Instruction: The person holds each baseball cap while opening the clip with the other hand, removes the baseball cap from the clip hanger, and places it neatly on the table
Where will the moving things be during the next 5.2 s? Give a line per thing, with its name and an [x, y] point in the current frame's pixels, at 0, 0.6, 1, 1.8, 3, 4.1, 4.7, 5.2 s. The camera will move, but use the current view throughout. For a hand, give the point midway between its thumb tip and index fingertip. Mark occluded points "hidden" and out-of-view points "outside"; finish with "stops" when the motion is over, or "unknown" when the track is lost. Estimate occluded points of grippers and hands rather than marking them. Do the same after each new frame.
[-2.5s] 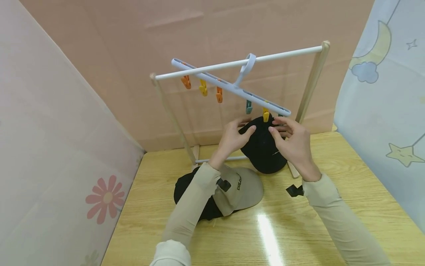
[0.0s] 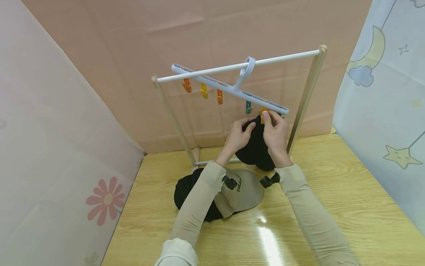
black baseball cap: [255, 143] [256, 142] [255, 142] [255, 142] [252, 145] [244, 147] [237, 144] [232, 141]
left hand: [261, 120] [262, 121] [263, 121] [263, 121] [258, 125] [248, 128] [239, 124] [232, 121]

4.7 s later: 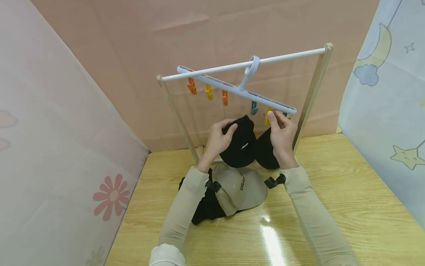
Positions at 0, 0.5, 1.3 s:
black baseball cap: [239, 143] [234, 139] [226, 140]
left hand: [242, 122] [235, 119] [223, 114]

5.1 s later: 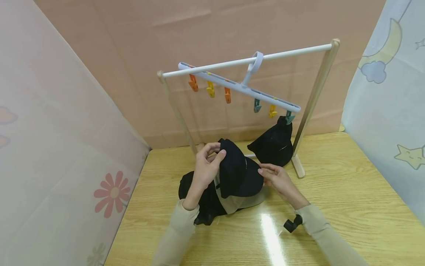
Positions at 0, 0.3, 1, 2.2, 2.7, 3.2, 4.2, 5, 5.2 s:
black baseball cap: [238, 170] [241, 173] [245, 175] [250, 178] [250, 179] [250, 181] [254, 184] stops
left hand: [227, 149] [228, 153] [229, 158] [233, 165] [234, 167] [233, 169] [237, 174] stops
right hand: [263, 169] [266, 169] [270, 168] [274, 169] [274, 170] [275, 170] [279, 174] stops

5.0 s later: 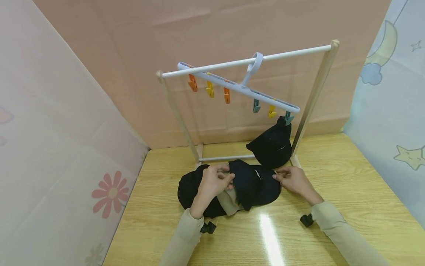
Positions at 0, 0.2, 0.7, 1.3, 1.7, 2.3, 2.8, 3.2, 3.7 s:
left hand: [237, 174] [236, 173] [234, 167] [243, 155] [247, 146] [254, 139] [262, 135] [268, 131] [274, 127]
right hand: [280, 176] [280, 175] [283, 165] [295, 142] [298, 132] [299, 121] [297, 115] [294, 113] [293, 112]

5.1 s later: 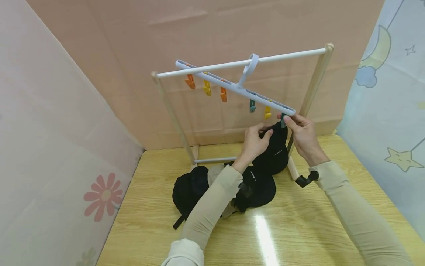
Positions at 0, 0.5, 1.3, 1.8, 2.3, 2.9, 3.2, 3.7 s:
light blue clip hanger: [238, 89] [239, 89] [240, 91] [242, 92] [244, 93] stops
right hand: [288, 113] [289, 112] [290, 111] [295, 108] [297, 108] [300, 108] [301, 108] [305, 107]

